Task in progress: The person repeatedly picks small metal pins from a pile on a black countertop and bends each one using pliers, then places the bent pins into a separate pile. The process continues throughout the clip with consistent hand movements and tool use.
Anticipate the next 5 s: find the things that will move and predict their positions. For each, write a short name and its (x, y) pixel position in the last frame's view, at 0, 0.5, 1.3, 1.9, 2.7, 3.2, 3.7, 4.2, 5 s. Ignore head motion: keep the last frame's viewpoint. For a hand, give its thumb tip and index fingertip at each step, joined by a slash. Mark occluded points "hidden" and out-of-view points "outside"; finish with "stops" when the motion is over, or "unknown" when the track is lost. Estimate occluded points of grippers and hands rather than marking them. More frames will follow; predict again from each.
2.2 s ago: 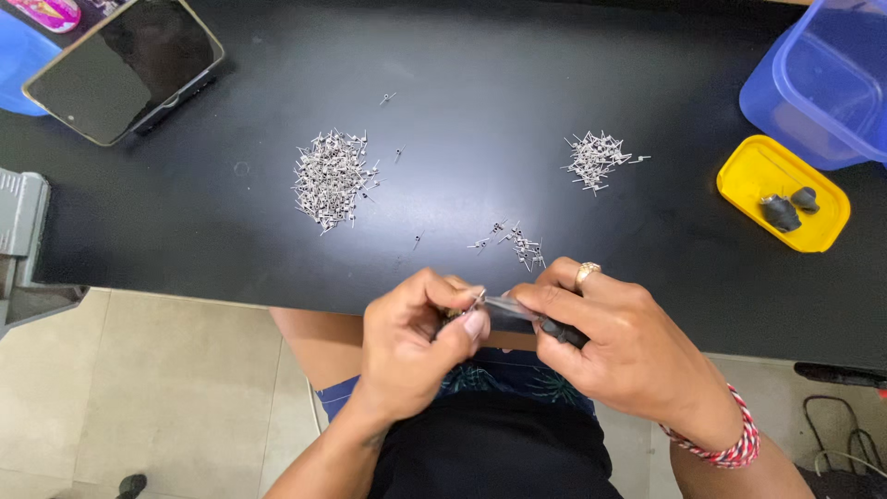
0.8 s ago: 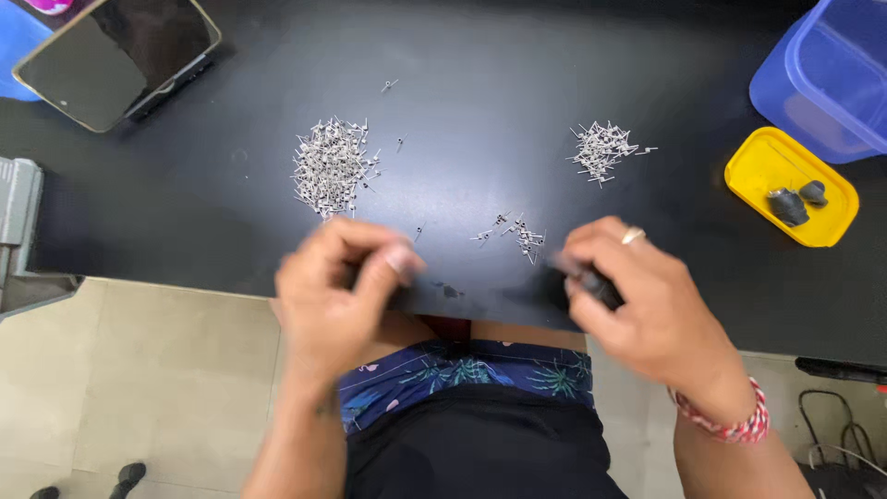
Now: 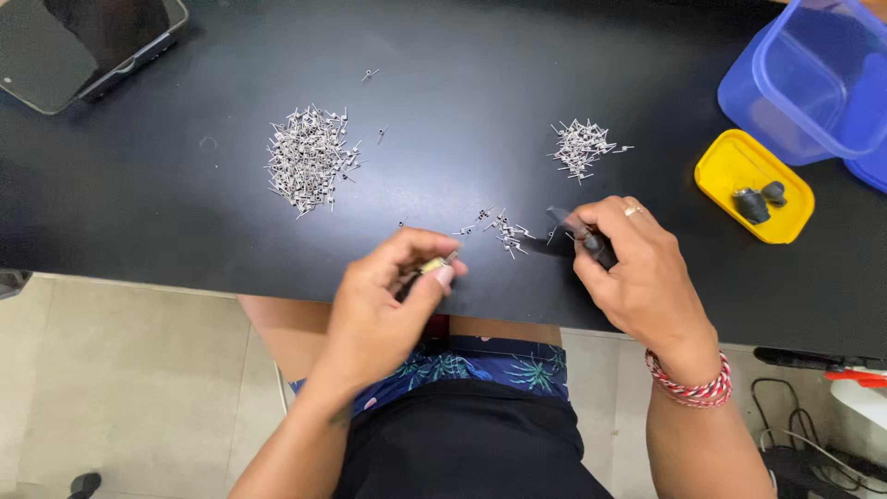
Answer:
black-handled pliers: (585, 236) (594, 263) (531, 284) (525, 295) (536, 311) (605, 243) (606, 235) (578, 273) (532, 284)
black-handled brass-tipped pin tool: (423, 273) (484, 299) (449, 306) (423, 291) (449, 321) (309, 261) (446, 287) (476, 306) (443, 309)
small metal pin: hidden (533, 285) (478, 262) (474, 268) (481, 290) hidden hidden hidden hidden
small metal pin: hidden hidden hidden hidden hidden hidden hidden (525, 291) (466, 264)
left hand: (443, 272)/(456, 252) (518, 297)/(517, 268) (467, 268)/(472, 265) (463, 267)/(461, 267) (469, 302)/(469, 299) (330, 231)/(303, 159) (473, 281)/(485, 265) (507, 300)/(499, 277) (460, 268)/(467, 264)
right hand: (586, 240)/(578, 231) (541, 283)/(565, 271) (536, 290)/(506, 262) (530, 304)/(505, 276) (541, 315)/(507, 292) (592, 250)/(592, 246) (550, 256)/(577, 245) (524, 299)/(557, 283) (534, 290)/(507, 261)

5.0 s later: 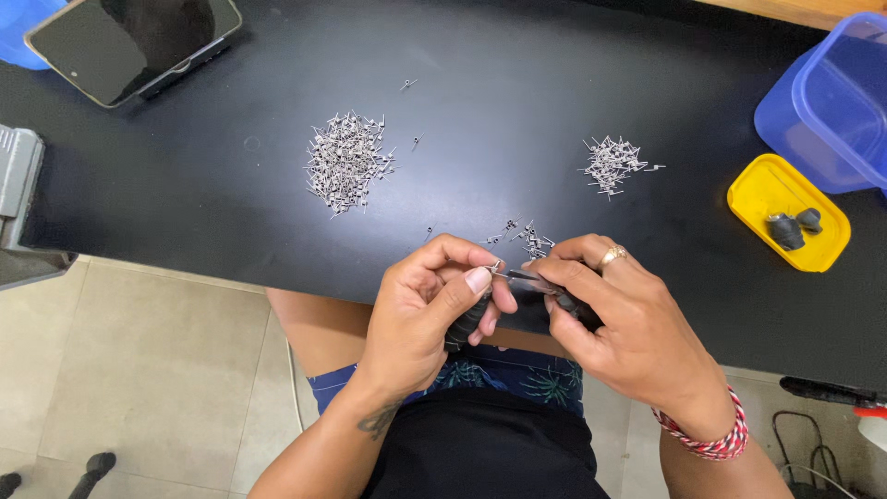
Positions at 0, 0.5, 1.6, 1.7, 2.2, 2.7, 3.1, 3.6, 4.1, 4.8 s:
black-handled pliers: (557, 294) (550, 308) (567, 313) (562, 312) (546, 332) (620, 282) (597, 264) (608, 245) (635, 269) (574, 297)
black-handled brass-tipped pin tool: (468, 313) (468, 310) (458, 317) (458, 319) (434, 323) (400, 256) (428, 270) (468, 288) (512, 308) (474, 303)
small metal pin: (498, 270) (505, 280) (517, 292) (517, 296) (508, 319) (429, 135) stops
small metal pin: hidden hidden hidden hidden hidden hidden hidden hidden (567, 290) (505, 260)
left hand: (488, 274)/(495, 271) (489, 271)/(490, 287) (499, 304)/(493, 282) (493, 302)/(493, 296) (479, 320)/(477, 317) (428, 240)/(423, 237) (374, 187)/(378, 188) (386, 168)/(381, 156) (550, 304)/(554, 290) (491, 262)/(501, 262)
right hand: (559, 301)/(533, 270) (561, 313)/(528, 292) (569, 318)/(544, 285) (567, 314)/(540, 285) (556, 332)/(524, 306) (608, 289)/(610, 278) (592, 263)/(585, 256) (596, 242)/(591, 240) (580, 281)/(603, 272) (555, 310)/(544, 273)

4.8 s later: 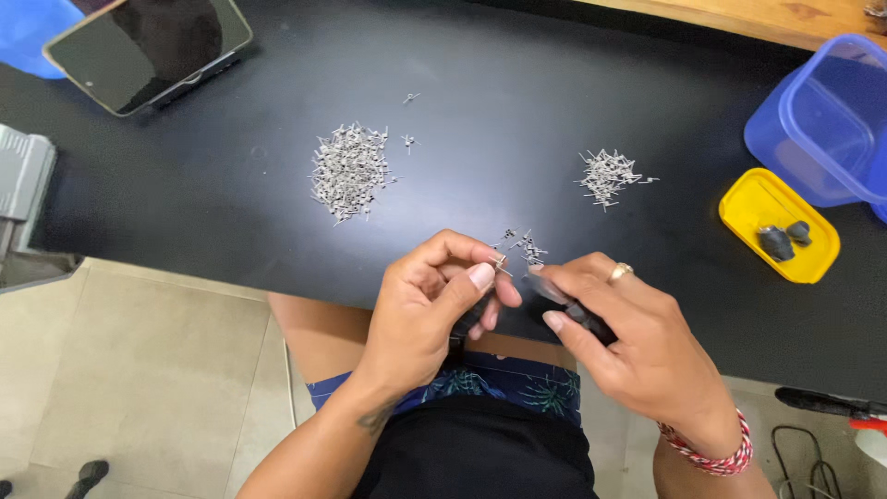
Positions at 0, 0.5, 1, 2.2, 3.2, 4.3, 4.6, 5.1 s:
black-handled pliers: (568, 304) (552, 301) (558, 318) (549, 326) (556, 328) (538, 342) (574, 314) (555, 274)
black-handled brass-tipped pin tool: (471, 308) (460, 296) (467, 318) (449, 319) (440, 329) (453, 353) (445, 337) (355, 259)
small metal pin: (502, 266) (502, 271) (511, 288) (499, 306) (477, 321) (486, 327) (460, 296) hidden
left hand: (488, 268)/(498, 269) (495, 279)/(494, 270) (504, 302)/(497, 294) (486, 309)/(491, 307) (464, 312)/(444, 275) (476, 316)/(480, 301) (455, 302)/(459, 295) (376, 251)/(370, 197)
right hand: (550, 315)/(540, 280) (547, 309)/(527, 279) (556, 321)/(534, 296) (559, 323)/(526, 302) (565, 333)/(536, 301) (550, 339)/(518, 324) (566, 323)/(553, 303) (559, 270)/(549, 266)

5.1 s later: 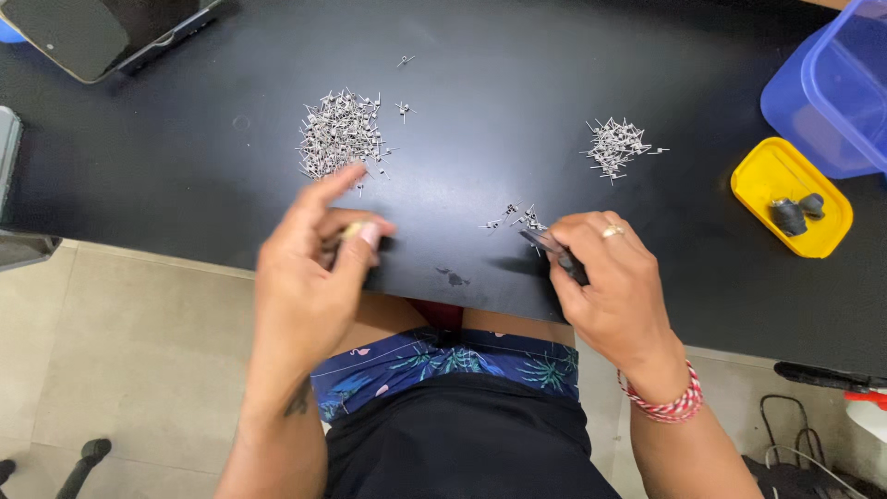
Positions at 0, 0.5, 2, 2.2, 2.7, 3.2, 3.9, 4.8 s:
black-handled pliers: (559, 252) (608, 261) (555, 291) (548, 300) (543, 314) (555, 317) (560, 306) (557, 303)
black-handled brass-tipped pin tool: (346, 238) (478, 301) (453, 301) (446, 300) (455, 323) (467, 351) (455, 309) (451, 322)
small metal pin: hidden (537, 280) (500, 263) (492, 277) (492, 292) (502, 296) (504, 285) (481, 276)
left hand: (370, 230)/(361, 171) (519, 291)/(525, 287) (485, 273)/(486, 262) (484, 297)/(483, 286) (481, 283)/(482, 298) (497, 315)/(473, 307) (492, 293)/(493, 285) (464, 281)/(474, 276)
right hand: (562, 248)/(552, 244) (545, 279)/(575, 263) (557, 300)/(530, 272) (550, 306)/(519, 287) (550, 320)/(517, 295) (559, 321)/(530, 291) (566, 309)/(538, 277) (555, 304)/(527, 272)

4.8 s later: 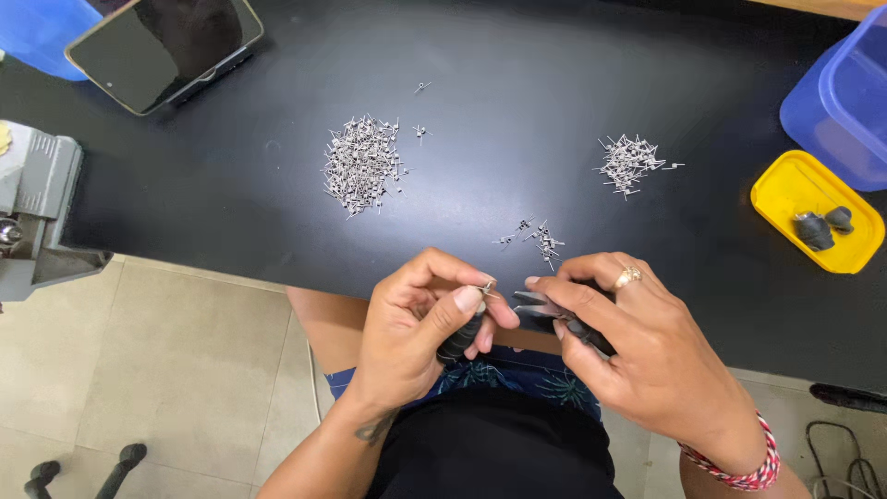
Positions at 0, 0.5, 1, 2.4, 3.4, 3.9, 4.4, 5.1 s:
black-handled pliers: (565, 316) (546, 325) (554, 343) (570, 257) (595, 258) (562, 299) (555, 299) (557, 314)
black-handled brass-tipped pin tool: (460, 333) (464, 332) (461, 346) (462, 297) (473, 305) (470, 313) (472, 315) (464, 317)
small metal pin: (489, 288) (496, 306) (500, 326) hidden hidden hidden hidden hidden
small metal pin: hidden hidden hidden hidden (527, 277) (498, 267) (501, 274) (503, 289)
left hand: (473, 293)/(482, 289) (487, 299)/(488, 305) (486, 327)/(488, 321) (493, 281)/(504, 267) (512, 289)/(523, 284) (488, 276)/(498, 273) (492, 279)/(499, 276) (497, 307)/(493, 304)
right hand: (564, 317)/(536, 286) (555, 333)/(524, 307) (568, 342)/(531, 324) (573, 260)/(559, 255) (538, 275)/(559, 264) (554, 307)/(541, 284) (562, 305)/(533, 282) (559, 320)/(531, 299)

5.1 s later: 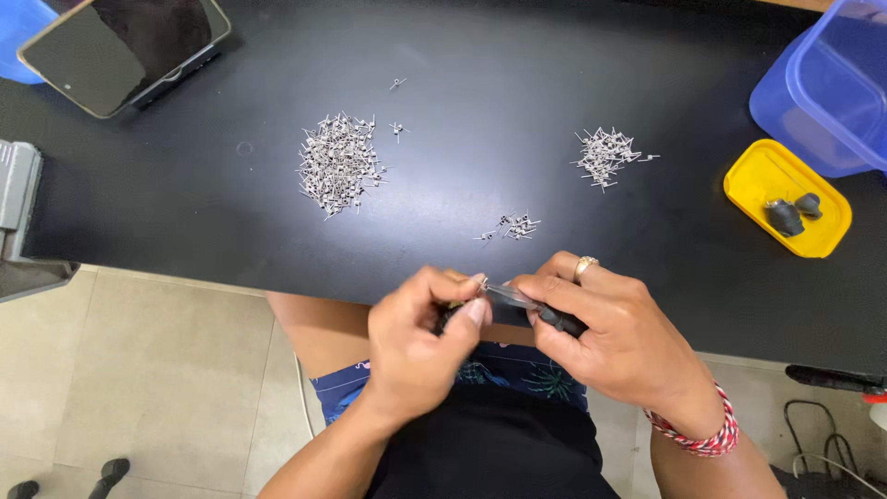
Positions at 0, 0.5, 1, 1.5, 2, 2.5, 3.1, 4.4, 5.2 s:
black-handled pliers: (538, 308) (553, 306) (532, 316) (535, 352) (554, 295) (466, 241) (545, 216) (528, 274) (520, 306)
black-handled brass-tipped pin tool: (446, 315) (455, 329) (429, 322) (431, 351) (350, 296) (341, 271) (436, 283) (424, 277) (429, 317)
small metal pin: (484, 286) (479, 283) (482, 299) (463, 364) hidden hidden hidden hidden hidden
small metal pin: hidden hidden hidden hidden hidden hidden (489, 252) (467, 249) (465, 285)
left hand: (479, 304)/(474, 301) (477, 292)/(474, 250) (472, 304)/(478, 299) (455, 359)/(455, 339) (394, 287)/(387, 283) (372, 255)/(375, 241) (476, 262)/(478, 261) (461, 266)/(463, 237) (449, 276)/(454, 291)
right hand: (541, 314)/(512, 294) (554, 308)/(526, 283) (543, 311)/(514, 293) (536, 348)/(515, 324) (550, 296)/(529, 282) (495, 243)/(469, 238) (499, 244)/(520, 224) (527, 286)/(511, 260) (523, 308)/(494, 290)

